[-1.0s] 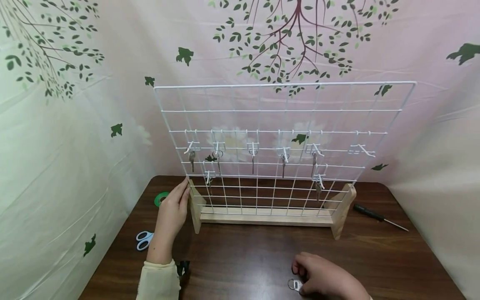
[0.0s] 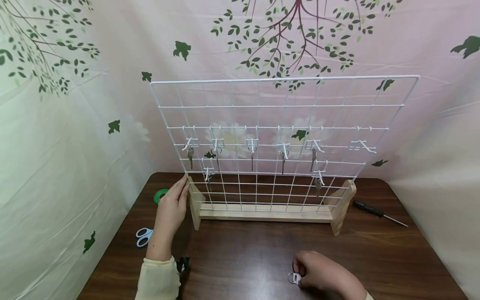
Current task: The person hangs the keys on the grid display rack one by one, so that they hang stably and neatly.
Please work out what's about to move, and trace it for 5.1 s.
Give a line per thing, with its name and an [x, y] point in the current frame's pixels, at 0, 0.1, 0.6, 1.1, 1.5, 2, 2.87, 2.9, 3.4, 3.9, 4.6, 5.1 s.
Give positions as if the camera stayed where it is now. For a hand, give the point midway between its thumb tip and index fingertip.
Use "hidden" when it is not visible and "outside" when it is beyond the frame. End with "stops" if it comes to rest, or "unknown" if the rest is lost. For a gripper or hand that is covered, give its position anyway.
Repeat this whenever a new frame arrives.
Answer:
silver key with ring: [295, 278] [296, 278] [295, 279] [295, 281] [295, 281] [292, 274] [295, 257] [296, 256] [317, 220] [340, 194] [366, 167] [364, 163]
right hand: [306, 284] [305, 284] [305, 285] [305, 288] [302, 287] [296, 278] [300, 257] [300, 255] [324, 219] [353, 196] [379, 167] [377, 161]

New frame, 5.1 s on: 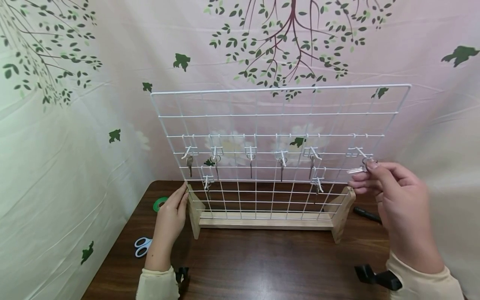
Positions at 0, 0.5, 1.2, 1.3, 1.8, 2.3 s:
silver key with ring: [361, 168] [358, 166] [355, 161] stops
right hand: [373, 167] [368, 164] [362, 161] [363, 161] [362, 168] unknown

